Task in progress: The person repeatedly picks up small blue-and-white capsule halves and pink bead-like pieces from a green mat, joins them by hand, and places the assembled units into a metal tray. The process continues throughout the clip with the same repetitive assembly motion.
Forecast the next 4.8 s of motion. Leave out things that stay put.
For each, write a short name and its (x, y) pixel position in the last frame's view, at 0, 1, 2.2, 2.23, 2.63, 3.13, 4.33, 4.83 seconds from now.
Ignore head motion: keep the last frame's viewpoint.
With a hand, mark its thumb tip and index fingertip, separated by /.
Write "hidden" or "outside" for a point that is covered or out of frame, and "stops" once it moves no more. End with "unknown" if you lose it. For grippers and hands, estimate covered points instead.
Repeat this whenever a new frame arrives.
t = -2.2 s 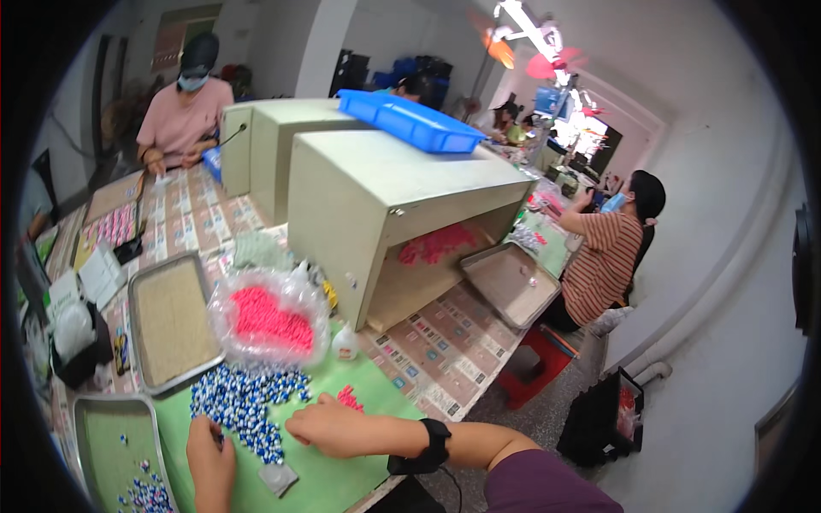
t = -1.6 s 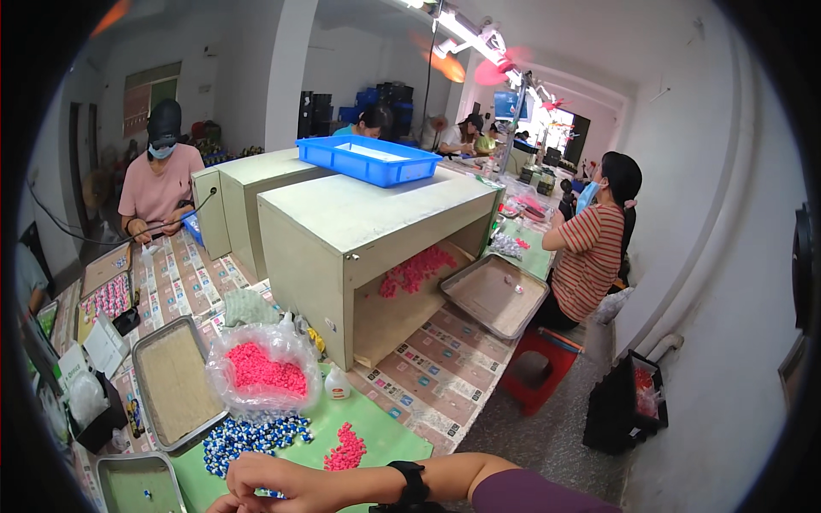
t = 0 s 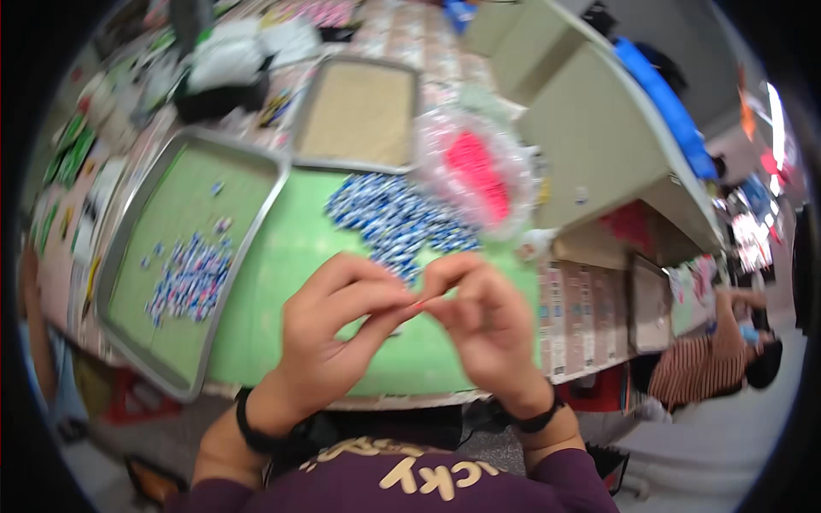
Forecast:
small blue-and-white figurine: hidden (349, 276) (179, 277) (179, 277) hidden hidden hidden hidden
small blue-and-white figurine: hidden hidden hidden hidden (329, 231) (328, 224) hidden (310, 281)
tiny pink piece: (419, 304) (379, 303) hidden hidden hidden hidden hidden hidden
left hand: (393, 313)/(400, 301) (339, 292)/(341, 263) (184, 275)/(179, 263) (179, 275)/(174, 260) (329, 245)/(330, 227) (327, 229)/(326, 220) (381, 311)/(382, 299) (313, 293)/(316, 264)
right hand: (421, 311)/(440, 319) (396, 300)/(412, 299) (473, 288)/(477, 285) (471, 289)/(474, 286) (463, 289)/(462, 292) (458, 289)/(458, 289) (403, 309)/(428, 310) (405, 307)/(398, 310)

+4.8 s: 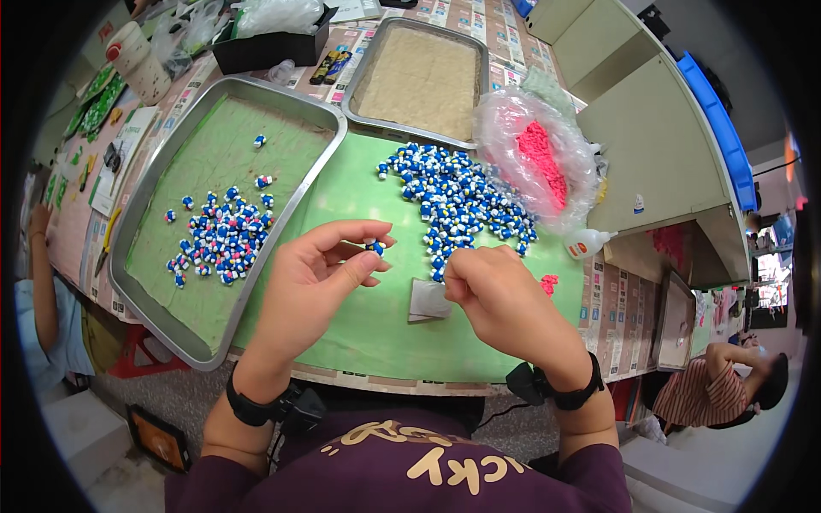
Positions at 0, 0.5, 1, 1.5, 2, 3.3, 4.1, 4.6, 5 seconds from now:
small blue-and-white figurine: (376, 246) (433, 260) (452, 261) (450, 264) (457, 292) hidden hidden hidden hidden
left hand: (378, 261)/(385, 230) (432, 278)/(432, 234) (445, 282)/(447, 251) (443, 280)/(444, 254) (447, 301)/(451, 277) (222, 222)/(215, 203) (384, 176)/(387, 155) (382, 205)/(393, 184) (425, 278)/(444, 265)
right hand: (469, 289)/(463, 291) (475, 276)/(511, 283) (467, 270)/(502, 282) (464, 269)/(509, 280) (473, 286)/(514, 270) (541, 265)/(549, 263) (525, 265)/(528, 261) (528, 273)/(532, 269) (514, 287)/(525, 281)

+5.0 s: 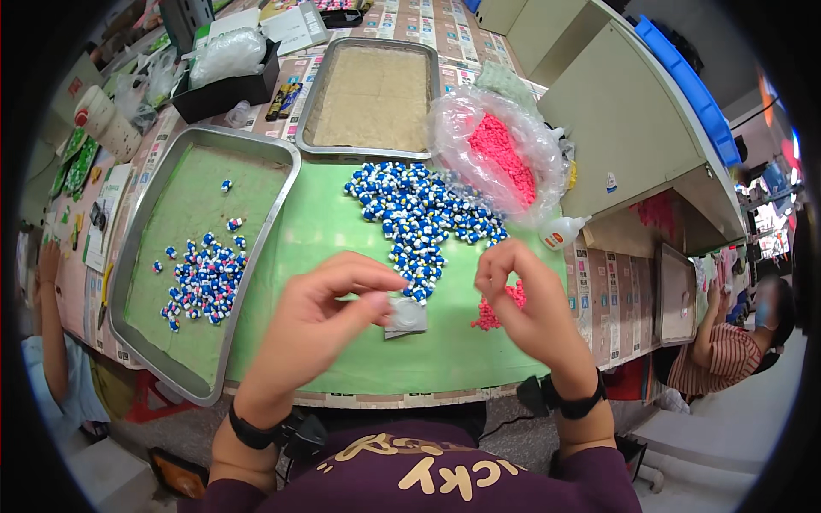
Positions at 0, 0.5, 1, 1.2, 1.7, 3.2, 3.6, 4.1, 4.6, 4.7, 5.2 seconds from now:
small blue-and-white figurine: hidden hidden hidden (342, 278) (375, 280) hidden hidden hidden hidden hidden hidden
tiny pink piece: hidden (439, 326) (422, 303) (419, 304) (412, 307) hidden hidden hidden hidden hidden hidden
left hand: (385, 298)/(403, 282) (425, 328)/(437, 324) (386, 302)/(399, 285) (350, 291)/(355, 261) (371, 299)/(374, 266) (227, 253)/(218, 238) (390, 194)/(376, 167) (419, 198)/(397, 161) (424, 191)/(403, 157) (427, 192)/(407, 159) (402, 210)/(389, 183)
right hand: (485, 291)/(494, 285) (446, 330)/(476, 335) (444, 312)/(447, 310) (441, 307)/(435, 309) (430, 305)/(447, 305) (501, 216)/(492, 191) (491, 198)/(484, 168) (441, 186)/(436, 164) (427, 185)/(423, 161) (425, 187)/(420, 162) (486, 199)/(471, 180)

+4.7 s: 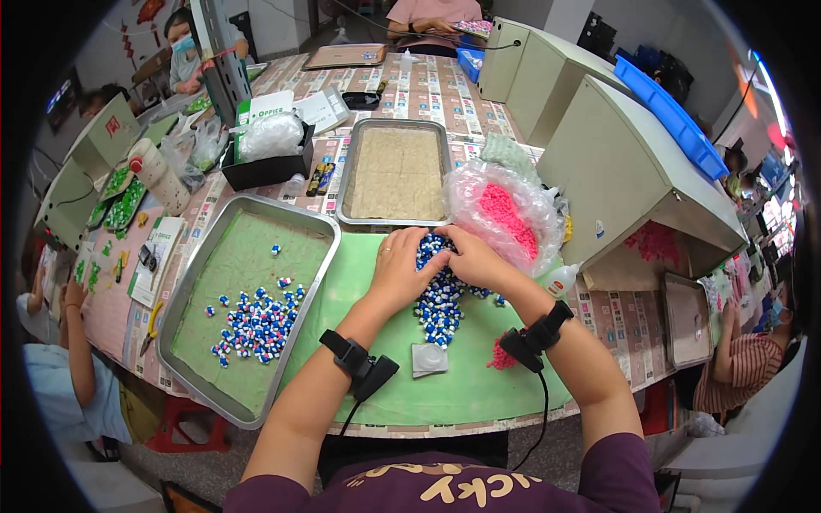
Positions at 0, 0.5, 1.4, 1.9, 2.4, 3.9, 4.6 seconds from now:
small blue-and-white figurine: hidden hidden hidden hidden hidden (350, 329) (383, 337)
pile of blue-and-white figurines: (439, 280) (442, 287) (434, 296) (425, 300) (426, 299) (411, 299) (412, 298)
left hand: (443, 257)/(425, 230) (423, 273)/(412, 251) (425, 287)/(418, 263) (425, 278)/(416, 248) (391, 288)/(394, 263) (350, 338)/(353, 308) (384, 345)/(378, 323)
right hand: (442, 253)/(436, 232) (492, 259)/(478, 244) (463, 305)/(447, 266) (478, 262)/(464, 242) (488, 267)/(461, 247) (473, 270)/(442, 254) (496, 363)/(497, 362)

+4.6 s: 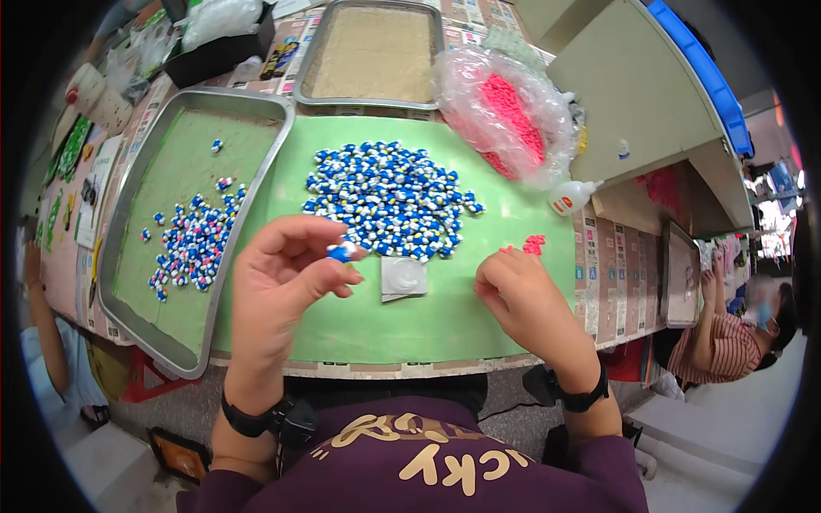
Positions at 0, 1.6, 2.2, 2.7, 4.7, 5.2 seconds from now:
small blue-and-white figurine: (343, 251) hidden (372, 272) (338, 260) hidden hidden
left hand: (343, 264)/(337, 231) (423, 307)/(423, 293) (376, 286)/(383, 258) (339, 276)/(340, 242) (195, 241)/(183, 224) (324, 244)/(320, 230)
right hand: (490, 289)/(491, 289) (444, 302)/(475, 302) (451, 270)/(471, 267) (437, 263)/(439, 256) (494, 266)/(499, 262) (495, 266)/(494, 260)

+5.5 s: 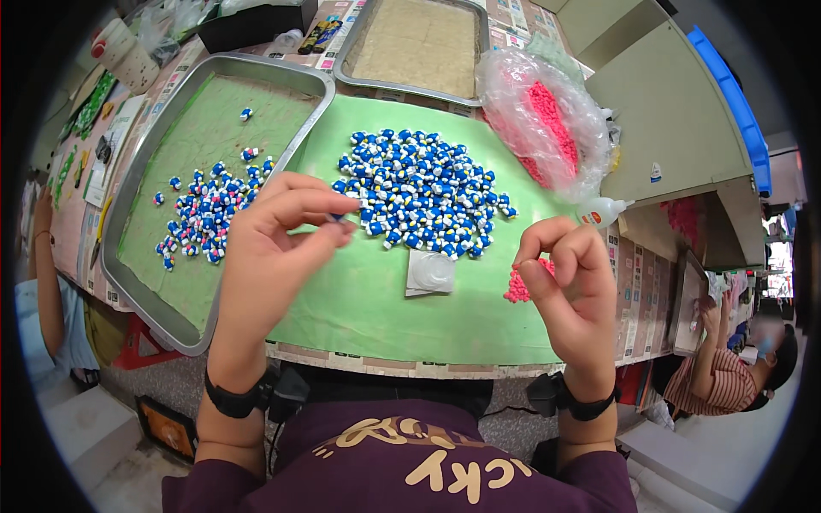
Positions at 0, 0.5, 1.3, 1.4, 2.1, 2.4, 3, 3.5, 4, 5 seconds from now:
small blue-and-white figurine: (339, 219) (343, 221) (351, 223) (364, 226) (440, 250) (437, 252) hidden hidden hidden hidden
small blue-and-white figurine: hidden hidden hidden hidden hidden hidden hidden (377, 229) (365, 216) hidden
tiny pink piece: hidden (463, 290) hidden hidden (448, 257) (440, 258) hidden hidden hidden hidden
left hand: (340, 231)/(357, 200) (446, 296)/(457, 282) (345, 237)/(352, 207) (353, 242)/(359, 206) (436, 281)/(427, 234) (429, 280)/(427, 253) (187, 205)/(179, 186) (375, 245)/(374, 223) (361, 257)/(361, 248) (447, 302)/(452, 301)
right hand: (518, 267)/(554, 275) (468, 292)/(506, 306) (469, 260)/(472, 255) (468, 259)/(474, 254) (460, 256)/(502, 262) (447, 259)/(494, 258) (526, 298)/(530, 295) (517, 292)/(511, 293) (509, 291)/(503, 290) (468, 304)/(498, 314)

